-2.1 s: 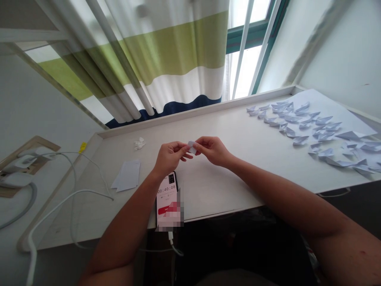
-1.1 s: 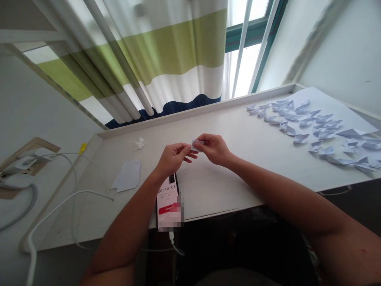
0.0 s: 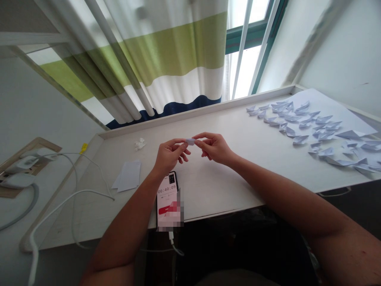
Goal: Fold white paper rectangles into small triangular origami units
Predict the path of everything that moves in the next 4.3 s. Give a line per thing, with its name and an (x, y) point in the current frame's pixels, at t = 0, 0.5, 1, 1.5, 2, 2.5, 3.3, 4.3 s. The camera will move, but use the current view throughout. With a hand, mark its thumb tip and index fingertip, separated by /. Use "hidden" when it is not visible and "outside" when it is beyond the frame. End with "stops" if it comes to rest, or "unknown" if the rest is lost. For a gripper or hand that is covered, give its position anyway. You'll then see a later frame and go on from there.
right hand: (192, 142)/(189, 141) (193, 145)/(192, 146) (191, 146)/(191, 144) (191, 145)/(193, 144) (190, 146)/(194, 144) (191, 147)/(193, 146) (191, 148)/(199, 142) (194, 142)/(196, 145)

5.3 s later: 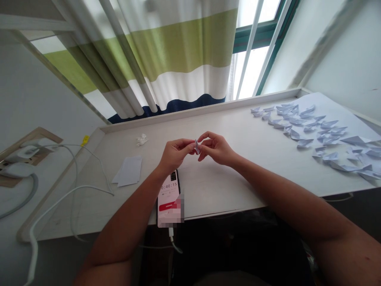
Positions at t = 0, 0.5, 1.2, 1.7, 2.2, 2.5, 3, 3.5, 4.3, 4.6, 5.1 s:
small white origami boat: (196, 147) (195, 145) (197, 145) (195, 142) (196, 141) (194, 142) (194, 143) (199, 142) (272, 133) (282, 136) hidden
left hand: (199, 145)/(198, 144) (196, 146)/(198, 141) (198, 144)/(197, 145) (194, 140)/(193, 142) (197, 147)/(193, 145) (198, 146)/(188, 146) (200, 145)/(194, 140) (197, 142)/(194, 144) (277, 134)/(263, 132) (286, 138)/(277, 137) (226, 129)/(220, 132)
right hand: (194, 147)/(198, 144) (194, 143)/(195, 143) (196, 143)/(196, 143) (197, 139)/(200, 141) (199, 138)/(200, 137) (197, 142)/(202, 141) (195, 143)/(204, 140) (194, 145)/(194, 142) (268, 133)/(265, 134) (277, 138)/(276, 138) (251, 129)/(254, 130)

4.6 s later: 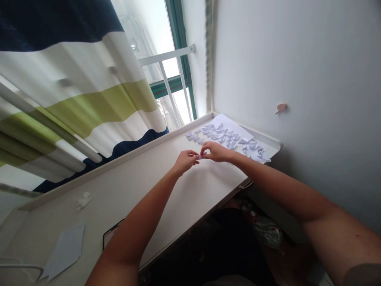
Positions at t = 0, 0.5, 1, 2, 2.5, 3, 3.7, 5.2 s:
white paper rectangle: (67, 249) (67, 249) (63, 254) (123, 181) (138, 186) (133, 182) (136, 186) (129, 172)
left hand: (202, 156)/(199, 157) (161, 163)/(158, 167) (45, 285)/(54, 265) (117, 183)/(121, 178) (134, 186)/(137, 179) (133, 188)/(135, 189) (132, 189)/(136, 189) (120, 182)/(122, 183)
right hand: (201, 157)/(200, 157) (184, 155)/(186, 155) (68, 273)/(62, 262) (120, 183)/(128, 177) (135, 185)/(140, 180) (132, 182)/(142, 178) (135, 181)/(141, 186) (150, 157)/(156, 159)

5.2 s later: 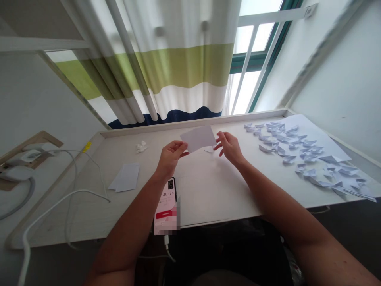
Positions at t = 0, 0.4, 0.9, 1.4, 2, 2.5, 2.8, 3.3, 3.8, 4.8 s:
white paper rectangle: (198, 138) (200, 151) (199, 153) (198, 156) (199, 156) (197, 155) (198, 155) stops
left hand: (191, 144)/(185, 146) (197, 150)/(196, 152) (200, 154)/(196, 157) (199, 157)/(196, 164) (200, 156)/(197, 164) (200, 154)/(194, 161) (200, 157)/(195, 152) (197, 154)/(198, 153) (198, 157)/(195, 152) (199, 156)/(196, 149)
right hand: (216, 131)/(213, 136) (202, 150)/(200, 152) (200, 152)/(199, 155) (200, 150)/(202, 157) (203, 146)/(205, 158) (199, 157)/(201, 164) (201, 153)/(197, 152) (202, 151)/(201, 151) (200, 156)/(196, 152) (201, 160)/(199, 161)

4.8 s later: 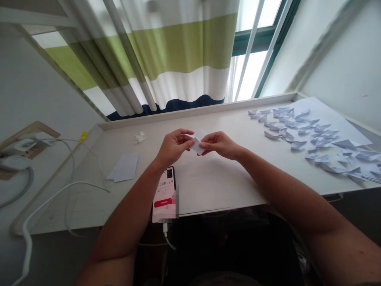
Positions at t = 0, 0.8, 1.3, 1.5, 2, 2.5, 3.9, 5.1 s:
left hand: (198, 142)/(195, 136) (198, 138)/(193, 145) (199, 140)/(193, 148) (199, 139)/(193, 148) (201, 143)/(197, 149) (199, 142)/(195, 145) (201, 146)/(196, 144) (200, 144)/(197, 139)
right hand: (199, 146)/(198, 148) (196, 141)/(195, 142) (201, 133)/(198, 143) (197, 141)/(199, 151) (197, 141)/(198, 152) (198, 139)/(201, 148) (196, 142)/(190, 136) (197, 144)/(195, 142)

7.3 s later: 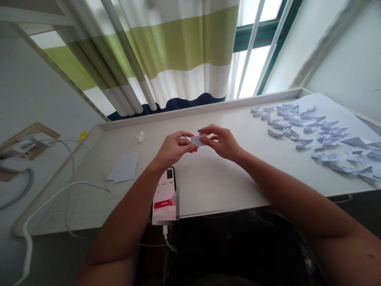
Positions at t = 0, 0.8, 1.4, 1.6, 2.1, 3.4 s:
left hand: (202, 146)/(194, 138) (200, 146)/(194, 137) (204, 148)/(200, 152) (202, 147)/(198, 151) (201, 144)/(197, 147) (199, 141)/(194, 138)
right hand: (197, 139)/(196, 134) (198, 137)/(198, 135) (198, 138)/(202, 144) (196, 144)/(199, 149) (196, 144)/(199, 145) (197, 141)/(199, 140)

